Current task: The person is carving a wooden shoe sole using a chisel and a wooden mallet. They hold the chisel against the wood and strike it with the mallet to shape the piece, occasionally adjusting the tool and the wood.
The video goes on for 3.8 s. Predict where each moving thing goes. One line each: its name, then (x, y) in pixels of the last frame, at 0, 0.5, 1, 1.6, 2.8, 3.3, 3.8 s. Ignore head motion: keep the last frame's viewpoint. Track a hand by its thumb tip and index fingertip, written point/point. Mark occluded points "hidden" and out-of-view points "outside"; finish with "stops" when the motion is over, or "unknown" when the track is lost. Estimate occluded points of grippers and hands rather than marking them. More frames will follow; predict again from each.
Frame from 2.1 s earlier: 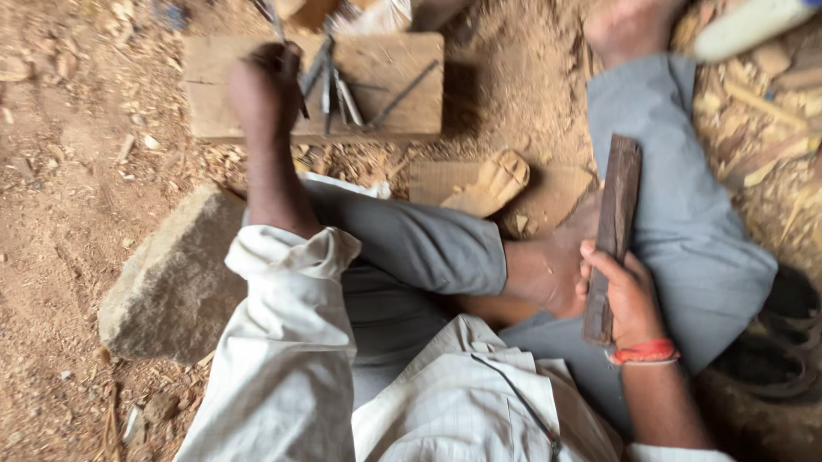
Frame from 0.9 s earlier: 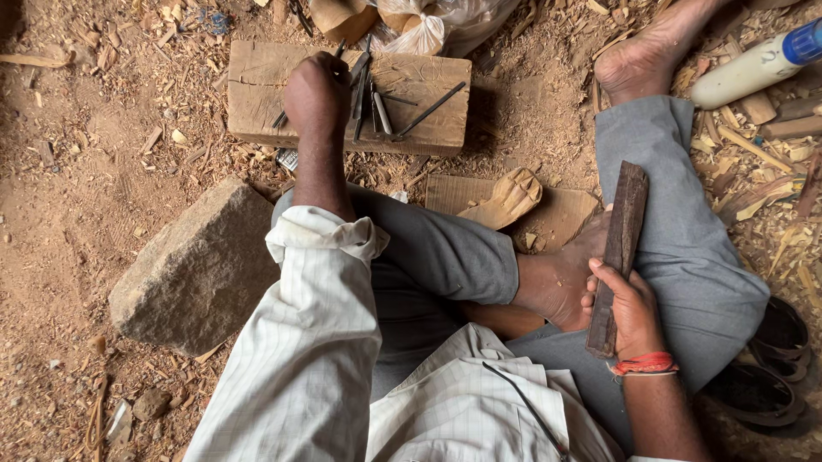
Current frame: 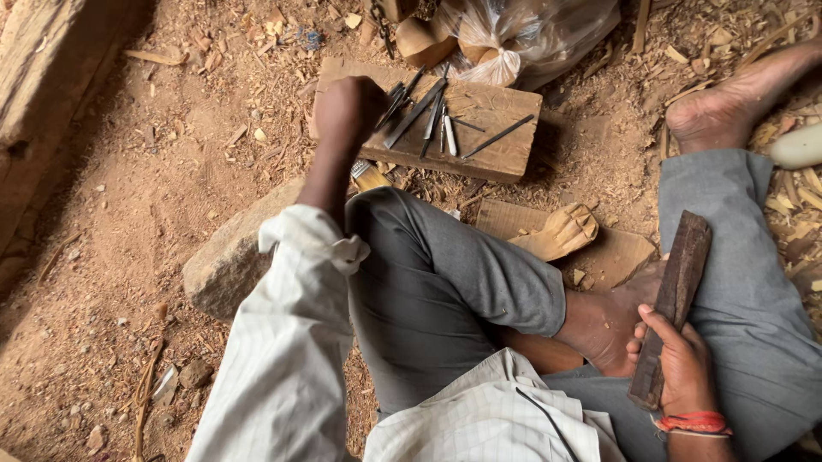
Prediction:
dark wooden mallet stick: (670, 308) (652, 309) (654, 308) (742, 264) (727, 238) (739, 235) (734, 220)
long thin metal chisel: (399, 99) (402, 101) (404, 95) (647, 185) (622, 180) hidden hidden
left hand: (370, 101)/(370, 118) (377, 97)/(366, 106) (396, 98)/(376, 104) (606, 198)/(632, 187) (596, 184)/(611, 181) (602, 184)/(615, 177) (604, 186)/(619, 177)
right hand: (645, 308)/(647, 315) (627, 306)/(624, 311) (631, 310)/(630, 315) (693, 308)/(722, 270) (695, 240)/(747, 203) (708, 229)/(739, 194) (709, 227)/(725, 195)

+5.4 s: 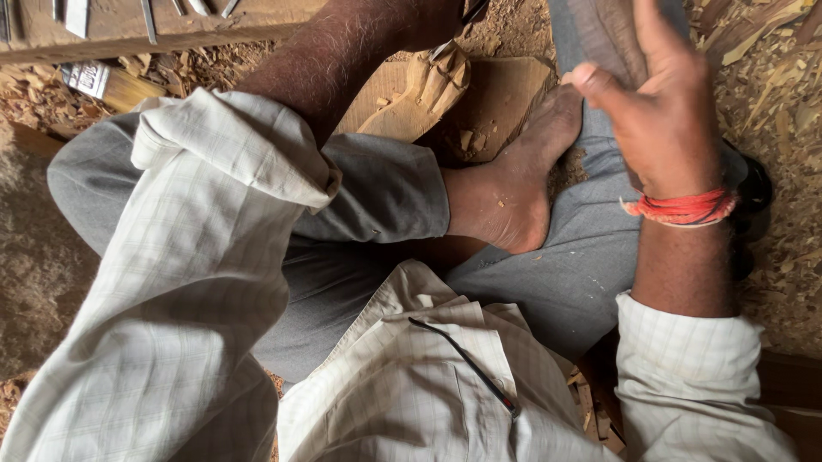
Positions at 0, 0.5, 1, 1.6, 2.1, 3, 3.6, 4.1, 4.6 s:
dark wooden mallet stick: (611, 45) (608, 72) (577, 120) (561, 114) (577, 111) (566, 122) (539, 123) (558, 109) (584, 46)
long thin metal chisel: (465, 23) hidden hidden outside outside outside stops
narrow steel gouge: outside outside outside outside outside outside outside outside (429, 10)
right hand: (576, 63)/outside (582, 103)/(637, 30) (557, 152)/(571, 93) (547, 136)/(548, 108) (568, 109)/(556, 105) (550, 127)/(545, 119) (525, 134)/(520, 121) (538, 158)/(558, 81) (544, 73)/outside

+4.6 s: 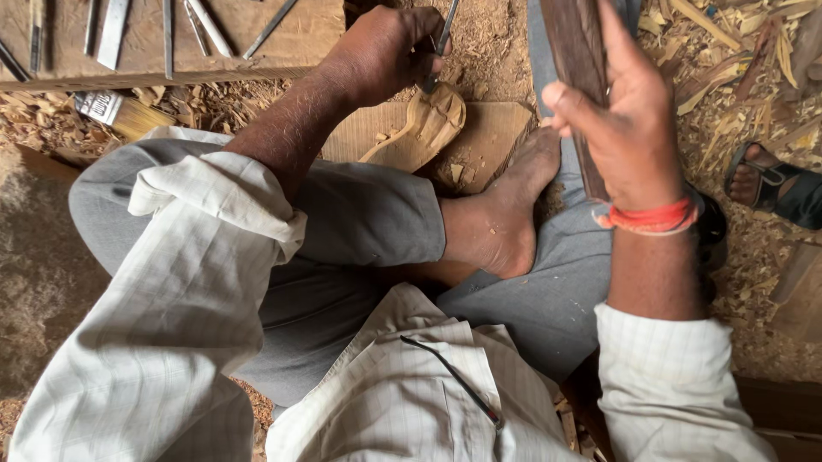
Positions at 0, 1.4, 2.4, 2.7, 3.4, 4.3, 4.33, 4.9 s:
dark wooden mallet stick: (578, 71) (559, 66) (557, 99) (551, 98) (468, 88) (509, 88) (537, 93) (562, 111)
narrow steel gouge: (443, 38) (444, 47) (434, 45) (436, 62) (430, 89) (433, 93) (433, 99) (449, 50)
left hand: (441, 63)/(433, 50) (434, 73)/(429, 62) (426, 73)/(420, 62) (413, 79)/(414, 67) (410, 87)/(422, 72) (413, 93)/(417, 82) (414, 86)/(420, 72) (436, 68)/(432, 47)
right hand: (546, 91)/outside (537, 105)/(572, 12) (536, 147)/(585, 73) (520, 150)/(596, 89) (493, 161)/(531, 92) (514, 178)/(564, 121) (521, 175)/(578, 119) (536, 176)/(593, 125)

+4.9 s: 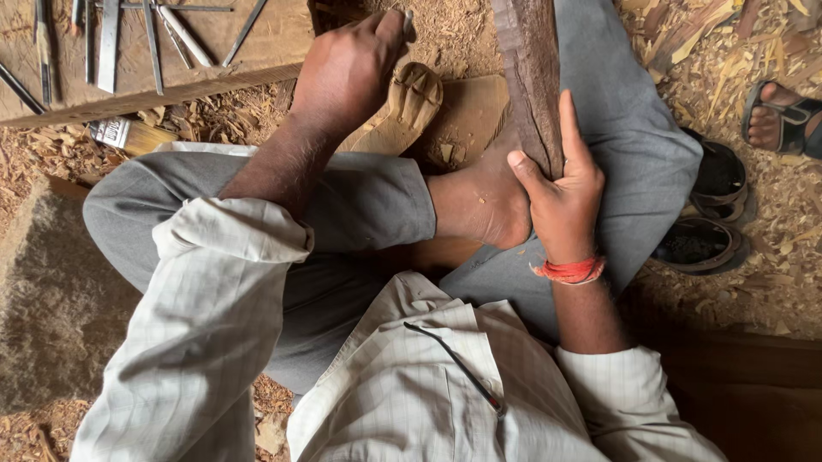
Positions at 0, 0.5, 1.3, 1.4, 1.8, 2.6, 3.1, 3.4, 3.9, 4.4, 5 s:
dark wooden mallet stick: (532, 77) (545, 80) (526, 72) (523, 98) (510, 101) (508, 109) (495, 121) (496, 110) (480, 8) (340, 74) (293, 114)
narrow steel gouge: (407, 28) (417, 36) (182, 8) (148, 3) outside (11, 39) stops
wide flat steel chisel: (109, 41) (109, 41) (109, 41) (109, 41) (109, 41) (109, 41) (106, 55) (283, 84) (329, 108) hidden hidden
left hand: (398, 50)/(390, 28) (413, 60)/(407, 38) (381, 25)/(369, 19) (329, 3)/(315, 13) (14, 28)/(8, 17) (14, 61)/(20, 55) (38, 20)/(36, 36) (262, 74)/(251, 77) (337, 97)/(332, 99) (351, 99)/(344, 92) (354, 102)/(346, 92)
right hand: (514, 151)/(567, 88) (518, 147)/(576, 86) (504, 137)/(547, 71) (511, 132)/(539, 76) (501, 125)/(499, 101) (497, 120)/(494, 106) (485, 134)/(483, 115) (481, 124)/(487, 89) (453, 83)/outside (343, 69)/(289, 59) (342, 78)/(279, 70)

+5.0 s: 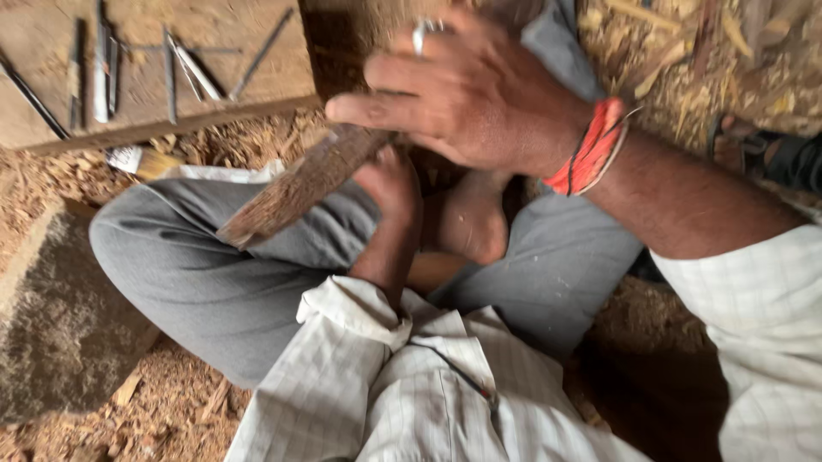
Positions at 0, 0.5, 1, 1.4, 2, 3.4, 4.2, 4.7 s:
dark wooden mallet stick: (360, 139) (411, 115) (381, 140) (411, 134) (400, 130) (408, 133) (393, 146) (414, 115)
right hand: (403, 111)/(354, 103) (421, 105)/(380, 92) (414, 134)/(362, 107) (420, 117)/(379, 104) (427, 106)/(377, 96) (429, 108)/(394, 104) (435, 113)/(397, 106) (452, 107)/(415, 88)

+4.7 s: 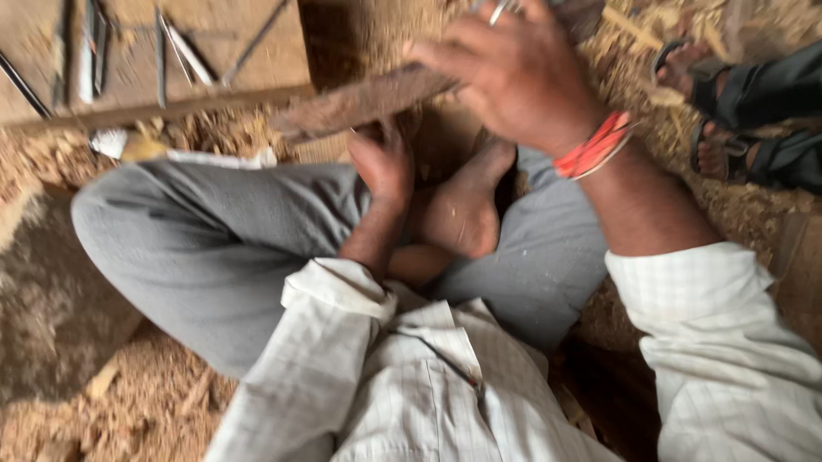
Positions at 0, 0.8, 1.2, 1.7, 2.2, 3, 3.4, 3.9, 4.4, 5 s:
dark wooden mallet stick: (417, 83) (396, 111) (409, 108) (389, 105) (430, 78) (517, 109) (520, 113) (547, 70) (537, 67) (530, 51)
wide flat steel chisel: (383, 128) hidden hidden hidden (383, 125) (364, 26) (409, 65) (423, 58) (419, 63) (356, 44)
left hand: (389, 114)/(382, 117) (390, 118)/(380, 109) (390, 122)/(377, 109) (398, 116)/(383, 106) (394, 108)/(382, 104) (362, 18)/(362, 9) (416, 45)/(412, 45) (415, 62)/(414, 56) (409, 75)/(411, 62) (355, 46)/(353, 28)
right hand: (456, 77)/(420, 54) (430, 95)/(390, 78) (432, 89)/(396, 80) (443, 88)/(402, 76) (456, 80)/(429, 47) (498, 130)/(503, 119) (500, 132)/(509, 104) (508, 81)/(538, 24) (512, 87)/(531, 30) (509, 105)/(540, 36)

